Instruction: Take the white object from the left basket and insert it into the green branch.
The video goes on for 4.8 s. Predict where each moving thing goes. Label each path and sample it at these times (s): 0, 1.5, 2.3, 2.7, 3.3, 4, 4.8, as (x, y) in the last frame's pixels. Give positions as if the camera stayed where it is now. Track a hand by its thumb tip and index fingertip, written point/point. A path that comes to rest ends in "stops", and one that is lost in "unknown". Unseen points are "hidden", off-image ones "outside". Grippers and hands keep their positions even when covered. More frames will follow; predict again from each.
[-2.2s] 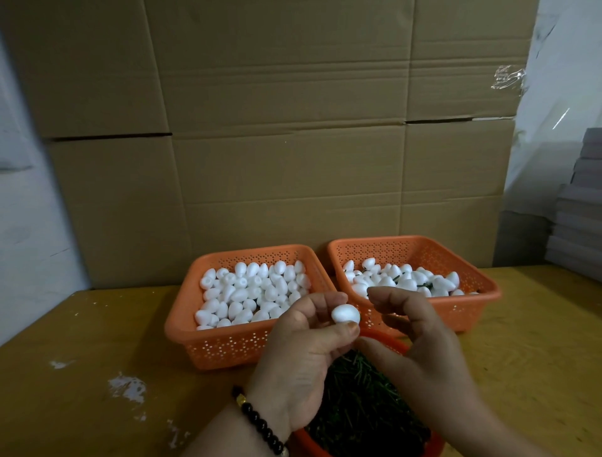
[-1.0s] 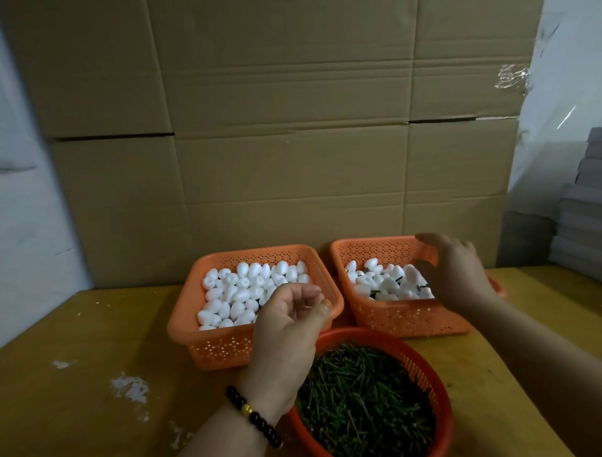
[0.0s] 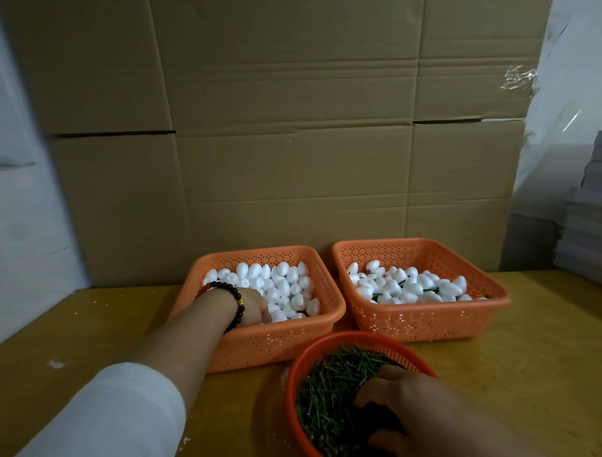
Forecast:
white foam bud: hidden (325, 296) (332, 315) (327, 313) (333, 316) (338, 314) (345, 324)
short green stem: hidden hidden hidden hidden (366, 352) (383, 351) (390, 344)
left hand: (260, 321)/(271, 318) (324, 288)/(346, 293) (340, 328)/(347, 296) (334, 322)/(348, 295) (339, 319)/(346, 302) (338, 306)/(349, 302) (354, 334)/(355, 315)
right hand: (347, 451)/(330, 403) (349, 398)/(346, 377) (368, 382)/(370, 380) (371, 374)/(366, 370) (375, 354)/(355, 337) (376, 360)/(379, 363) (394, 345)/(391, 348)

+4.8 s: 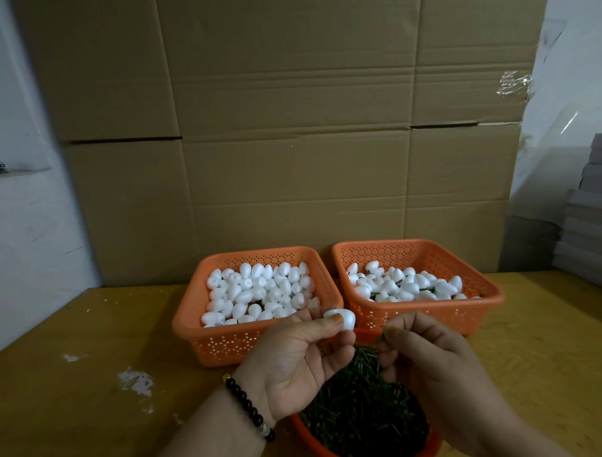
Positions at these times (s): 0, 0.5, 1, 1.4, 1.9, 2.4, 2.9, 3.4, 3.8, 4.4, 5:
white foam bud: (340, 319) (341, 318) (349, 323) (355, 327) (358, 330) (360, 331) (360, 331) (354, 321) (359, 326) (341, 304) (340, 311)
short green stem: (381, 337) (381, 321) (376, 322) (376, 326) (376, 330) (377, 331) (377, 331) (365, 314) (366, 323) (344, 281) (350, 299)
left hand: (348, 328)/(350, 311) (351, 334)/(350, 306) (352, 329)/(361, 319) (362, 326)/(372, 329) (365, 330)/(370, 329) (366, 333)/(370, 329) (366, 333)/(372, 330) (359, 332)/(371, 313) (360, 347)/(368, 314) (338, 300)/(364, 303) (350, 324)/(339, 299)
right hand: (385, 338)/(382, 341) (391, 335)/(385, 329) (390, 335)/(383, 323) (383, 334)/(384, 328) (380, 342)/(380, 333) (381, 344)/(380, 336) (380, 342)/(378, 332) (379, 355)/(383, 304) (373, 354)/(378, 313) (372, 359)/(373, 319) (369, 360)/(371, 317)

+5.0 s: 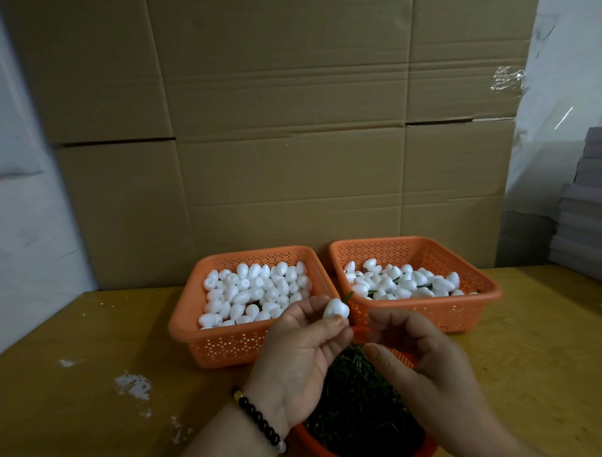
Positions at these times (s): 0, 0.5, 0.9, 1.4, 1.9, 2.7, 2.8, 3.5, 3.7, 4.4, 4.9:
white foam bud: (337, 310) (358, 331) (372, 312) hidden hidden hidden hidden hidden hidden hidden hidden
white foam bud: hidden hidden hidden hidden hidden hidden hidden (309, 287) (310, 293) (324, 302) (317, 325)
left hand: (348, 323)/(336, 297) (362, 342)/(361, 310) (350, 338)/(345, 303) (350, 346)/(353, 325) (280, 287)/(281, 280) (250, 321)/(265, 321) (249, 321)/(266, 322) (309, 299)/(308, 274) (316, 299)/(319, 271) (327, 318)/(329, 290) (322, 338)/(328, 312)
right hand: (367, 359)/(368, 315) (364, 347)/(361, 313) (368, 321)/(369, 308) (380, 276)/(382, 261) (344, 433)/(329, 373) (339, 423)/(319, 381) (339, 416)/(319, 383) (340, 414)/(320, 385) (340, 413)/(320, 385) (347, 405)/(327, 385) (353, 393)/(345, 387)

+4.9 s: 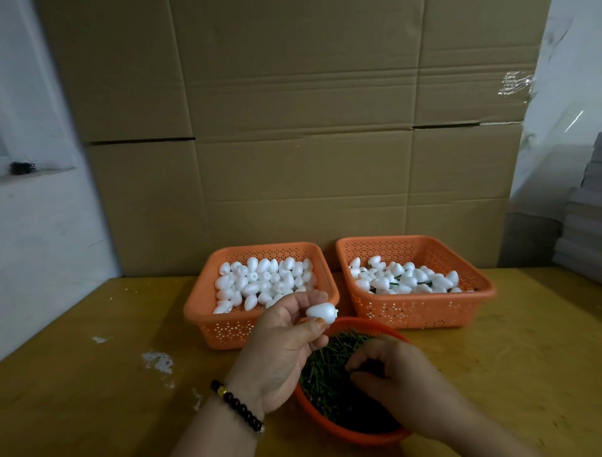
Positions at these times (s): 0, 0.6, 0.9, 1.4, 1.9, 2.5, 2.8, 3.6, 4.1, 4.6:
white foam bud: (322, 313) (323, 317) (326, 309) (329, 301) (325, 303) (330, 295) (333, 298) (342, 304) stops
short green stem: hidden (358, 330) (359, 320) (368, 317) (356, 303) (361, 293) (361, 293) (358, 303) stops
left hand: (325, 324)/(331, 302) (330, 326)/(326, 305) (334, 323)/(332, 297) (328, 294)/(342, 292) (327, 301)/(337, 287) (325, 292)/(349, 292) (327, 289)/(352, 294) (340, 298)/(349, 294) stops
right hand: (351, 374)/(344, 368) (363, 331)/(366, 339) (364, 323)/(363, 317) (371, 310)/(372, 314) (366, 302)/(364, 300) (379, 298)/(369, 296) (375, 298)/(370, 297) (364, 308)/(363, 307) (362, 310)/(361, 307) (361, 311)/(359, 304)

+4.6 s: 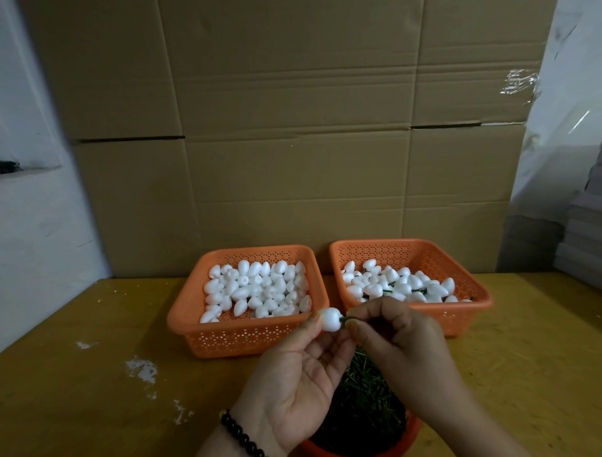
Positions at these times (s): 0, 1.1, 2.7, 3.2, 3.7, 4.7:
short green stem: (344, 319) (354, 336) hidden hidden hidden hidden
left hand: (328, 315)/(340, 308) (342, 346)/(330, 305) (269, 337)/(260, 323) unknown
right hand: (348, 326)/(345, 320) (335, 347)/(335, 325) (336, 434)/(323, 374) unknown

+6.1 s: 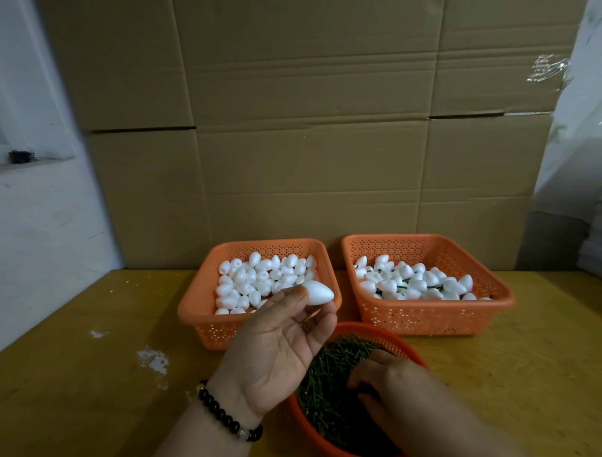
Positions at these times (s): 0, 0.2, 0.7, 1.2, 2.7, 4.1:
white foam bud: (317, 293) (317, 294) (323, 307) (322, 308) (338, 318) (351, 329)
left hand: (309, 294)/(328, 283) (312, 292)/(325, 273) (325, 307)/(336, 290) (321, 303)/(339, 292) (336, 309)/(349, 307) (351, 323)/(354, 314)
right hand: (351, 386)/(335, 373) (351, 388)/(336, 375) (350, 384)/(337, 369) (353, 378)/(355, 365) (366, 342)/(373, 339) (366, 345)/(369, 342)

